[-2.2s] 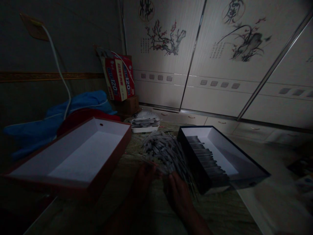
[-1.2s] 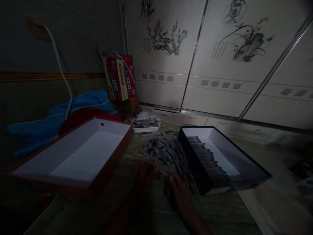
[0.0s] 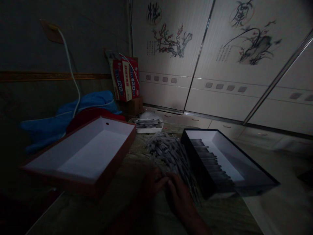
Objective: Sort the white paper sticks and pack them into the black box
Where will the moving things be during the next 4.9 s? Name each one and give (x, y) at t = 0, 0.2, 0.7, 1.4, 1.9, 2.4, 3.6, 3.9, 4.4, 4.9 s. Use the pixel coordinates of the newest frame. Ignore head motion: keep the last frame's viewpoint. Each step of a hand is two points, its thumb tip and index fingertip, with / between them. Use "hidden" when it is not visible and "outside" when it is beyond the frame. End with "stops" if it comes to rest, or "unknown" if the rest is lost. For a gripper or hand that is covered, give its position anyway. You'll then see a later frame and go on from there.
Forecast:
grey-white wrapped stick: (162, 176) (173, 178) (178, 174) (177, 173) (169, 166) (165, 172) (164, 177) stops
left hand: (168, 178)/(165, 180) (160, 170)/(160, 173) (156, 175)/(161, 169) (166, 171)/(169, 169) (158, 161)/(160, 158) (157, 168)/(156, 165) (157, 168)/(157, 167) (156, 166)/(158, 167) (157, 165)/(159, 169) (157, 165)/(160, 169)
right hand: (170, 183)/(165, 177) (176, 178)/(173, 173) (184, 175)/(181, 174) (182, 174)/(180, 174) (180, 178)/(178, 175) (173, 182)/(170, 183) (171, 184)/(168, 184) (168, 186)/(166, 187) (167, 186)/(164, 194) (168, 182)/(167, 194)

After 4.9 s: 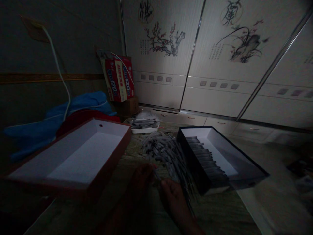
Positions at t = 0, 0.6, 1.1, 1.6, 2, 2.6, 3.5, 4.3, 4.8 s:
grey-white wrapped stick: (158, 178) (158, 178) (175, 169) (205, 145) (195, 142) hidden hidden hidden hidden
thin translucent stick sleeve: hidden hidden hidden hidden hidden hidden (172, 168) (147, 159) (143, 160)
thin dark stick: hidden hidden hidden hidden hidden hidden hidden (188, 186) (159, 184)
left hand: (153, 165)/(156, 169) (153, 165)/(156, 171) (146, 161)/(152, 164) (147, 161)/(150, 165) (147, 161)/(151, 165) (150, 164)/(153, 169) (158, 174)/(161, 167) (152, 165)/(151, 170) (151, 165)/(150, 170)
right hand: (164, 181)/(163, 194) (163, 184)/(161, 195) (180, 171)/(176, 175) (211, 145)/(208, 146) (203, 146)/(197, 146) (188, 179)/(183, 178) (188, 177)/(187, 172) (186, 193)/(184, 191) (166, 180)/(162, 181)

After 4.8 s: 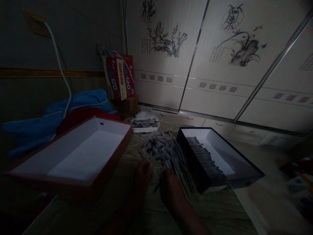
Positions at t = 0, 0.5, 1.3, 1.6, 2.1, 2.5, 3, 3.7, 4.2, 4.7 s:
thin translucent stick sleeve: (145, 159) (143, 160) (141, 160) (141, 161) (144, 162) (149, 163) (147, 160) (146, 160) (150, 165) (151, 165)
thin dark stick: (159, 183) (160, 176) (162, 165) (160, 172) (161, 172) (163, 169) (155, 163) (154, 162) (161, 170) (161, 170)
left hand: (153, 163)/(152, 168) (149, 162)/(148, 167) (145, 159)/(145, 164) (145, 159)/(144, 163) (148, 160)/(148, 164) (155, 166)/(154, 167) (145, 162)/(143, 161) (146, 161)/(145, 161) (155, 164)/(154, 165) (156, 165)/(154, 166)
right hand: (166, 179)/(163, 179) (172, 177)/(168, 178) (171, 165)/(168, 164) (169, 179)/(166, 178) (168, 179)/(164, 179) (176, 172)/(172, 169) (162, 163)/(159, 161) (159, 157)/(158, 157) (167, 174)/(166, 172) (168, 175)/(166, 175)

